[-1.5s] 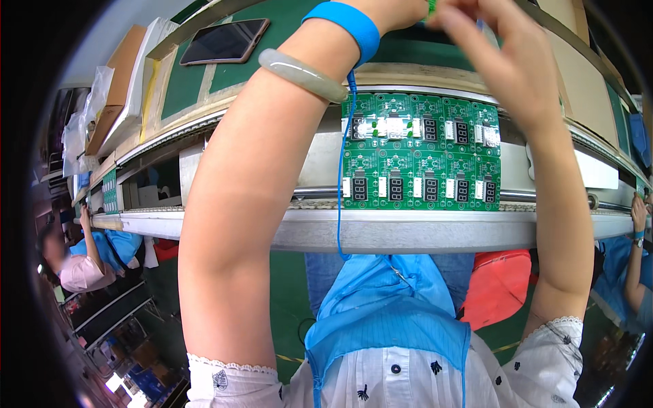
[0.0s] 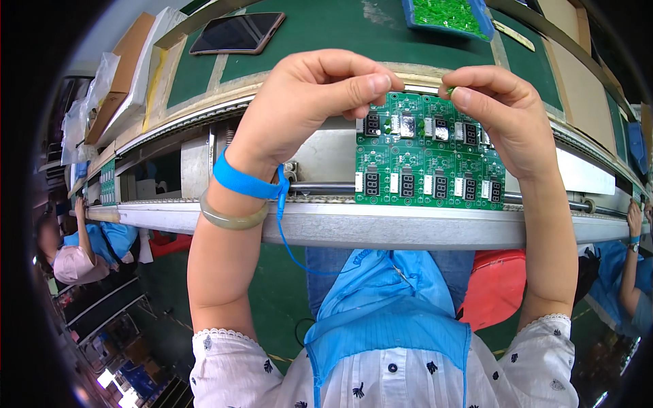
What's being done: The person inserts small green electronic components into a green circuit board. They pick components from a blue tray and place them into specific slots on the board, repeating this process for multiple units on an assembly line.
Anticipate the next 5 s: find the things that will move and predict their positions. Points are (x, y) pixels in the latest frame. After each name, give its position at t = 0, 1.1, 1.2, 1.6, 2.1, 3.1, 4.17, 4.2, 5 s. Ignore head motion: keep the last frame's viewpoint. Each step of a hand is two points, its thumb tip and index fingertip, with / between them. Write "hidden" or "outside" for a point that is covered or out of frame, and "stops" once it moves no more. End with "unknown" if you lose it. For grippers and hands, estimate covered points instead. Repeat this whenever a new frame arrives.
small green LED: hidden (388, 122) (387, 124) (389, 130) (392, 130) (394, 140) (391, 140) (391, 140) (391, 131)
small green LED: (449, 91) (428, 138) (427, 137) stops
left hand: (384, 82)/(395, 86) (380, 122)/(388, 112) (380, 122)/(388, 111) (383, 122)/(388, 112) (384, 123)/(386, 114) (371, 141)/(382, 130) (372, 141)/(379, 131) (372, 140)/(380, 130) (417, 31)/(413, 24)
right hand: (455, 95)/(441, 78) (443, 149)/(432, 129) (441, 146)/(430, 127) (439, 144)/(426, 127) (440, 144)/(426, 126) (444, 134)/(442, 112) (445, 133)/(444, 113) (445, 133)/(444, 113) (483, 26)/(479, 20)

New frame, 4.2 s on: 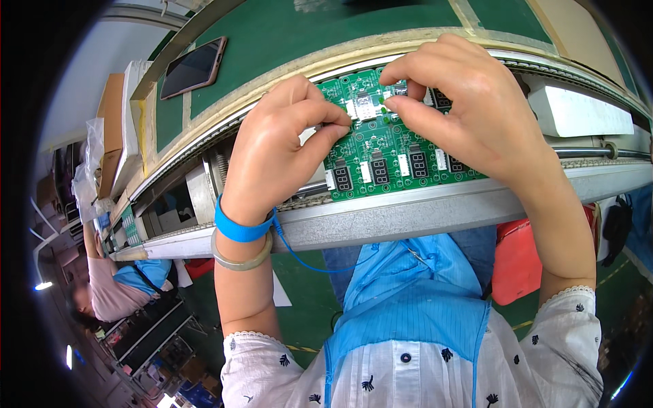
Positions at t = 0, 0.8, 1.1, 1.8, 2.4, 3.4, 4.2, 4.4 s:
small green LED: hidden hidden hidden hidden (412, 50) (419, 68) stops
small green LED: hidden hidden hidden hidden (459, 58) (459, 72) (456, 88) (456, 87)
left hand: (336, 132)/(339, 119) (335, 6)/(332, 0) outside outside (410, 58)/(417, 44) (404, 74)/(411, 62) (407, 73)/(415, 62) (409, 74)/(416, 63)
right hand: (403, 102)/(394, 80) outside outside outside (468, 57)/(452, 45) (473, 74)/(458, 61) (472, 89)/(458, 80) (472, 90)/(458, 82)

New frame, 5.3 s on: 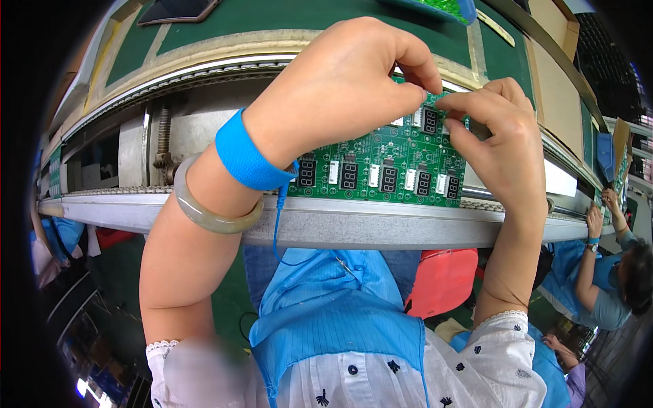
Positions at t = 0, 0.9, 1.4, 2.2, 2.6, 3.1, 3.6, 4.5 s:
small green LED: (430, 98) (429, 99) (428, 100) (416, 103) hidden hidden hidden hidden
left hand: (409, 95)/(425, 85) (426, 92)/(433, 84) (423, 96)/(435, 88) (405, 100)/(416, 90) (399, 104)/(418, 90) (395, 107)/(420, 94) (398, 107)/(423, 94) (404, 105)/(429, 89)
right hand: (456, 123)/(447, 106) (456, 122)/(449, 106) (457, 121)/(445, 101) (470, 104)/(469, 86) (473, 102)/(473, 87) stops

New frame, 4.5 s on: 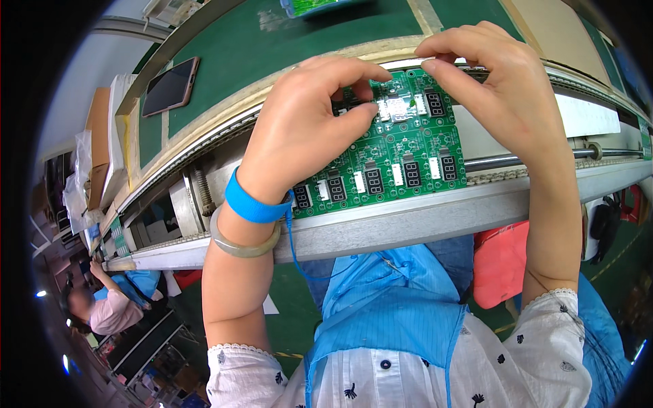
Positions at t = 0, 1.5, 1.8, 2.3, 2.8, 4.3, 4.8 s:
small green LED: hidden hidden (390, 74) (388, 82) (386, 89) (390, 91) (376, 101)
small green LED: hidden hidden (433, 69) (428, 79) (423, 93) (413, 107) (414, 103)
left hand: (367, 105)/(384, 79) (339, 10)/outside (377, 82)/(383, 67) (376, 91)/(379, 78) (370, 98)/(375, 83) (383, 83)/(390, 83) (366, 97)/(379, 88)
right hand: (436, 66)/(429, 50) (405, 1)/outside (442, 64)/(424, 56) (437, 82)/(422, 66) (438, 96)/(424, 78) (441, 109)/(415, 94) (442, 107)/(413, 85)

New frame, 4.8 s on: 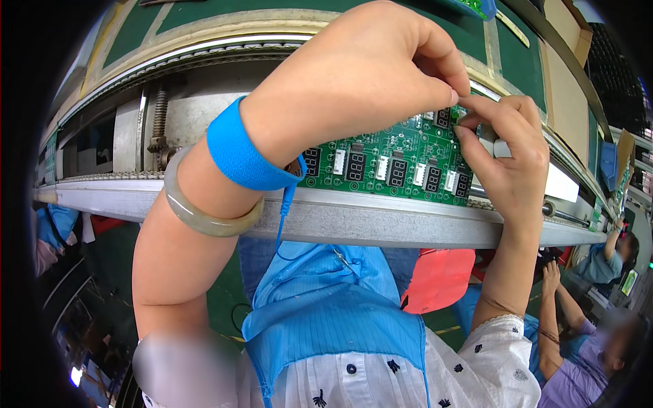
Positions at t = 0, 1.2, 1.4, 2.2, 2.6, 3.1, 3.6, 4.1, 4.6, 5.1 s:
small green LED: (459, 103) (435, 100) hidden hidden hidden hidden hidden hidden hidden hidden
left hand: (460, 96)/(461, 93) (419, 101)/(423, 90) (419, 104)/(430, 92) (406, 110)/(438, 98) (404, 108)/(436, 98) (404, 105)/(436, 96) (402, 104)/(440, 99) (402, 105)/(434, 99) (407, 107)/(436, 103) (447, 20)/(462, 7)
right hand: (472, 131)/(464, 102) (495, 115)/(493, 97) stops

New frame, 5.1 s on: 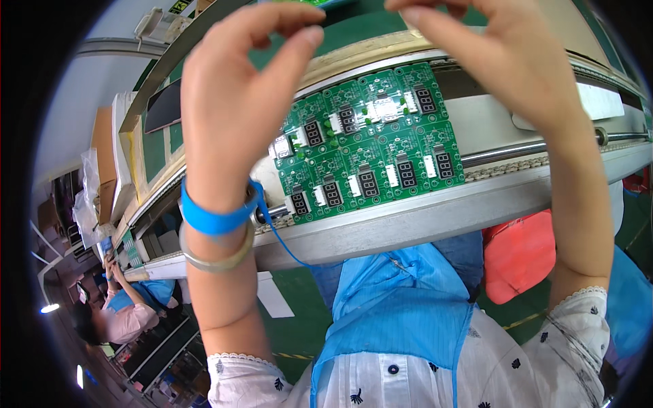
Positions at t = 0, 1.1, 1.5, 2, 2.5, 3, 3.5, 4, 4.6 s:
small green LED: hidden hidden (334, 63) (347, 80) (358, 87) (358, 86) (370, 84) stops
small green LED: hidden hidden (433, 61) (432, 76) (427, 93) (422, 115) (420, 116) (413, 118) (412, 118)
left hand: (308, 41)/(308, 19) outside (331, 69)/(343, 55) (336, 82)/(350, 66) (345, 96)/(352, 76) (346, 97)/(352, 81) (356, 87)/(363, 79) (356, 93)/(363, 83) unknown
right hand: (423, 14)/(409, 8) outside (437, 64)/(418, 47) (438, 76)/(420, 61) (434, 94)/(422, 81) (438, 114)/(432, 105) (437, 111)/(428, 105) (429, 113)/(423, 107) (426, 115)/(421, 108)

